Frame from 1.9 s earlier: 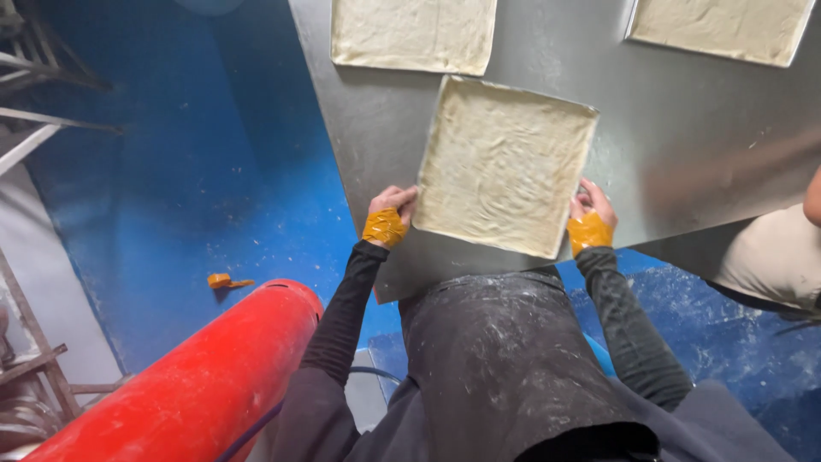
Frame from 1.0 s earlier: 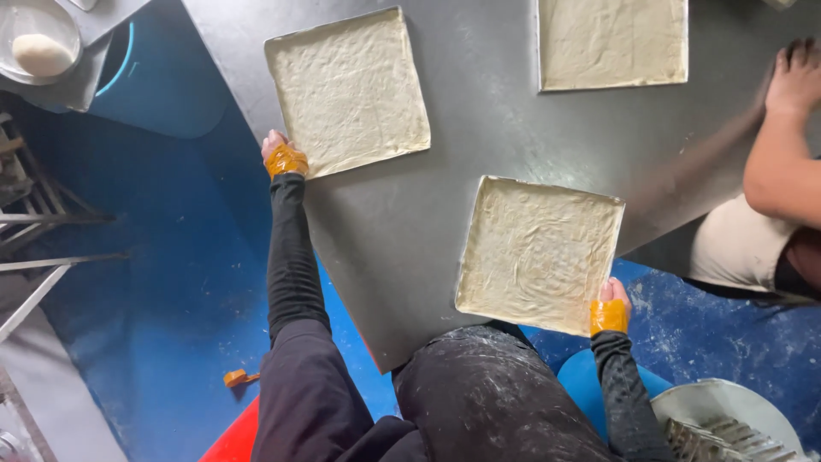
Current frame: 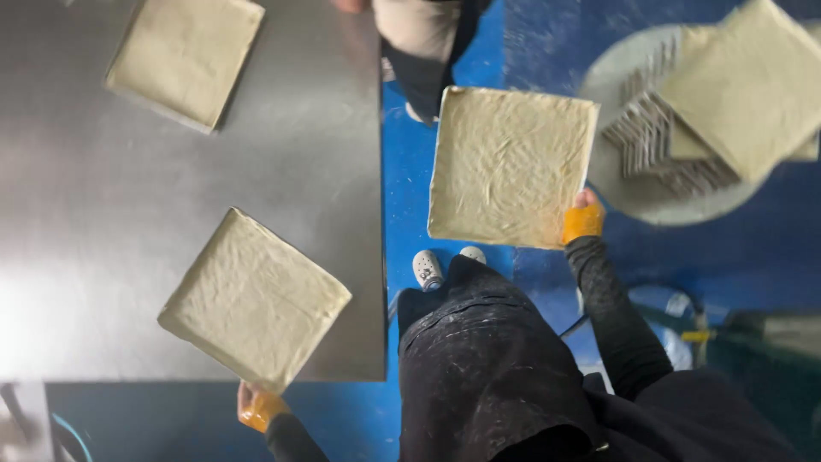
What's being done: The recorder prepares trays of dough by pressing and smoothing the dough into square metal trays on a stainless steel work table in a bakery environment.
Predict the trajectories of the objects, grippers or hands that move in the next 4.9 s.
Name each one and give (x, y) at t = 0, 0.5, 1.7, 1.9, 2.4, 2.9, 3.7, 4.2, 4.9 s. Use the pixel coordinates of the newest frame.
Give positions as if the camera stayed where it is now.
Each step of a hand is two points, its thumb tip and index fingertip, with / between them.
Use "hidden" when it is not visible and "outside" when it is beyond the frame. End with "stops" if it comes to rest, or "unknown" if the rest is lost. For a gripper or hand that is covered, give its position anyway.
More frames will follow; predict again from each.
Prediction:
square metal tray of dough: (512, 167) (677, 181) (752, 101) (749, 105) (739, 109) (750, 101) (756, 94) (756, 95) (769, 86)
square metal tray of dough: (254, 300) (416, 172) (550, 113) (558, 115) (549, 118) (552, 121) (560, 115) (557, 114) (659, 89)
left hand: (250, 382)/(248, 372) (348, 221)/(345, 214) (482, 136)/(479, 130) (487, 134)/(484, 130) (477, 138)/(477, 133) (480, 135)/(480, 132) (488, 130)/(489, 126) (487, 129)/(487, 125) (571, 89)/(569, 83)
right hand: (581, 191)/(579, 191) (689, 254)/(681, 251) (712, 167)/(716, 161) (713, 172)/(717, 167) (714, 171)/(721, 173) (703, 166)/(702, 174) (693, 158)/(685, 160) (693, 155)/(687, 159) (731, 145)/(727, 135)

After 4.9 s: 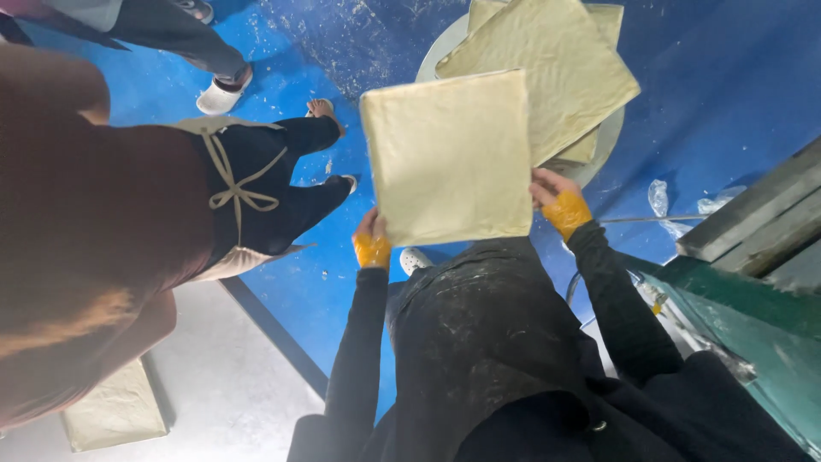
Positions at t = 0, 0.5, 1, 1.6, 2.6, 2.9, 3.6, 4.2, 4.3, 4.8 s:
square metal tray of dough: (448, 158) (534, 85) (537, 82) (540, 79) (538, 83) (538, 83) hidden hidden hidden hidden
square metal tray of dough: (113, 403) (113, 403) (113, 403) (113, 403) (113, 403) (113, 403) (113, 403) (113, 403) (113, 403) (103, 386)
left hand: (378, 219)/(376, 208) (451, 123)/(447, 114) (454, 120)/(452, 111) (456, 119)/(453, 113) (437, 149)/(431, 147) (417, 248)/(414, 247) outside outside outside outside
right hand: (528, 188)/(523, 174) (607, 122)/(605, 112) (609, 111)/(609, 103) (612, 109)/(618, 99) (640, 110)/(645, 114) (623, 182)/(626, 183) (456, 312)/(455, 304) (200, 374)/(189, 381) (145, 328)/(150, 323) (132, 313)/(125, 311)

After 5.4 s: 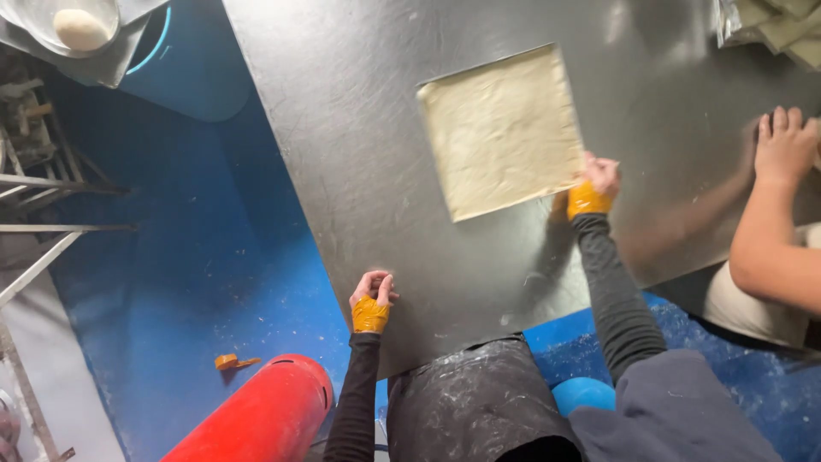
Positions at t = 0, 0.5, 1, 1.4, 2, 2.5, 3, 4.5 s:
square metal tray of dough: (502, 132) (438, 241) (438, 239) (435, 239) (439, 237) (439, 235) (442, 238) (444, 240)
left hand: (389, 278)/(387, 278) (390, 297)/(382, 283) stops
right hand: (584, 162)/(585, 156) (519, 276)/(520, 251) (410, 300)/(409, 250) (400, 276)/(399, 228) (385, 301)/(381, 252) (393, 302)/(382, 257) stops

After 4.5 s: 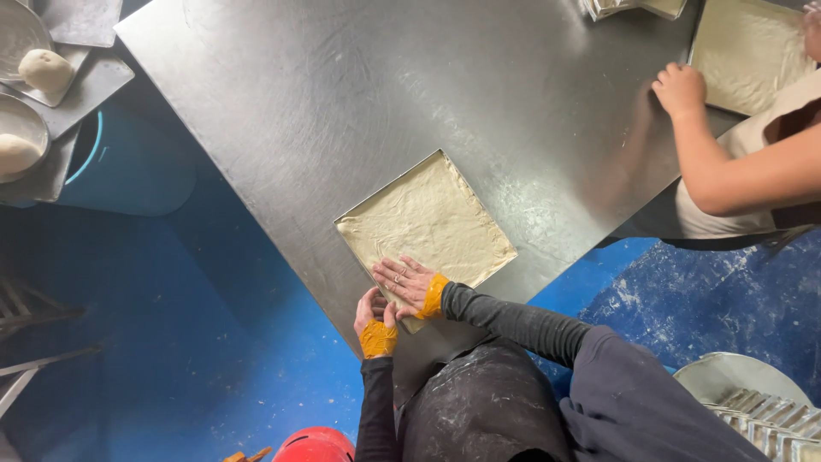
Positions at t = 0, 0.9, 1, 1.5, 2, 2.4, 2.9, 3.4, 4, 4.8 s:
left hand: (391, 302)/(377, 287) (388, 301)/(375, 285) (389, 300)/(374, 285) (429, 315)/(416, 307) (357, 285)/(353, 286) (353, 285)/(349, 289) (403, 332)/(398, 328) (341, 258)/(332, 253) (350, 278)/(346, 279) (396, 312)/(387, 315)
right hand: (396, 319)/(377, 273) (397, 295)/(380, 248) (399, 290)/(386, 242) (375, 286)/(358, 239) (379, 325)/(359, 285) (369, 289)/(364, 247) (388, 302)/(374, 261) (372, 312)/(352, 270) (398, 276)/(391, 228) (374, 286)/(369, 236)

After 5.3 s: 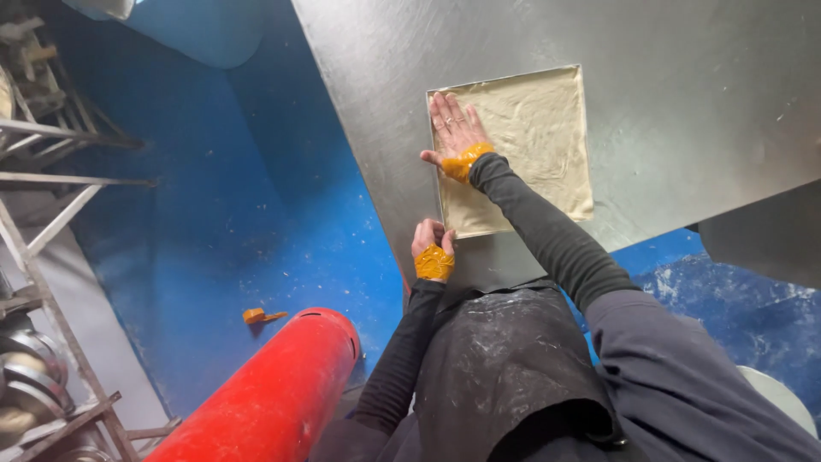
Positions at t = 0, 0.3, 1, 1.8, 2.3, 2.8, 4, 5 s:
square metal tray of dough: (511, 151) (510, 149) (517, 153) (499, 131) (412, 71) stops
square metal tray of dough: hidden hidden hidden hidden hidden hidden (577, 96) (528, 193)
left hand: (450, 229)/(443, 231) (451, 227)/(444, 229) (454, 227)/(448, 228) (450, 213)/(437, 217) (390, 168)/(372, 155) (436, 220)/(426, 213) (438, 197)/(436, 193) (431, 190)/(424, 185)
right hand: (418, 150)/(433, 98) (470, 194)/(495, 137) (525, 163)/(565, 118) (578, 179)/(588, 170) (595, 55)/(586, 50) outside (628, 185)/(615, 177) (492, 287)/(473, 236)

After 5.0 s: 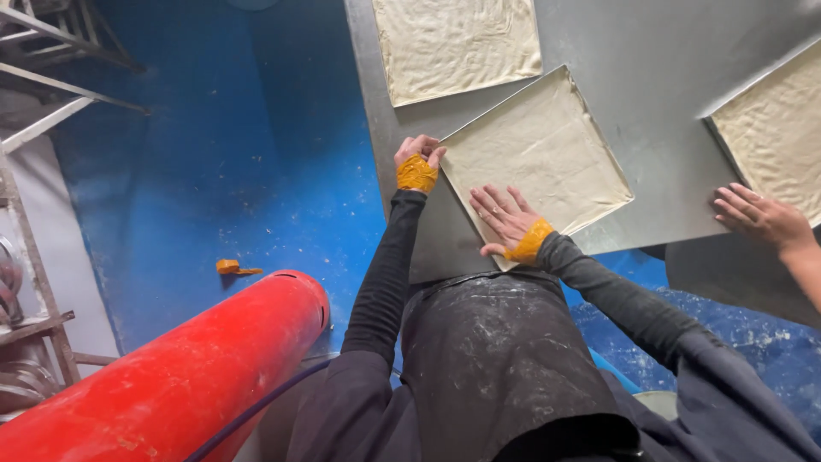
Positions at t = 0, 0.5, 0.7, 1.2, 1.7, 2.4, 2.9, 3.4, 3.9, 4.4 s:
square metal tray of dough: (535, 167) (535, 163) (535, 165) (545, 175) (567, 165) (557, 167) (552, 167) (552, 163) (550, 171) (553, 177)
left hand: (440, 149)/(434, 142) (437, 150)/(429, 154) (443, 157)/(432, 160) (448, 178)/(436, 182) (474, 220)/(463, 219) (440, 196)/(433, 196) (454, 188)/(444, 187) (455, 195)/(446, 194) (477, 235)/(468, 232) (454, 156)/(448, 158)
right hand: (482, 254)/(474, 199) (438, 205)/(442, 155) (441, 192)/(455, 148) (452, 189)/(479, 142) (476, 180)/(500, 131) (465, 238)/(461, 185) (462, 196)/(478, 147) (474, 147)/(504, 100) (458, 200)/(460, 143) (484, 211)/(504, 159)

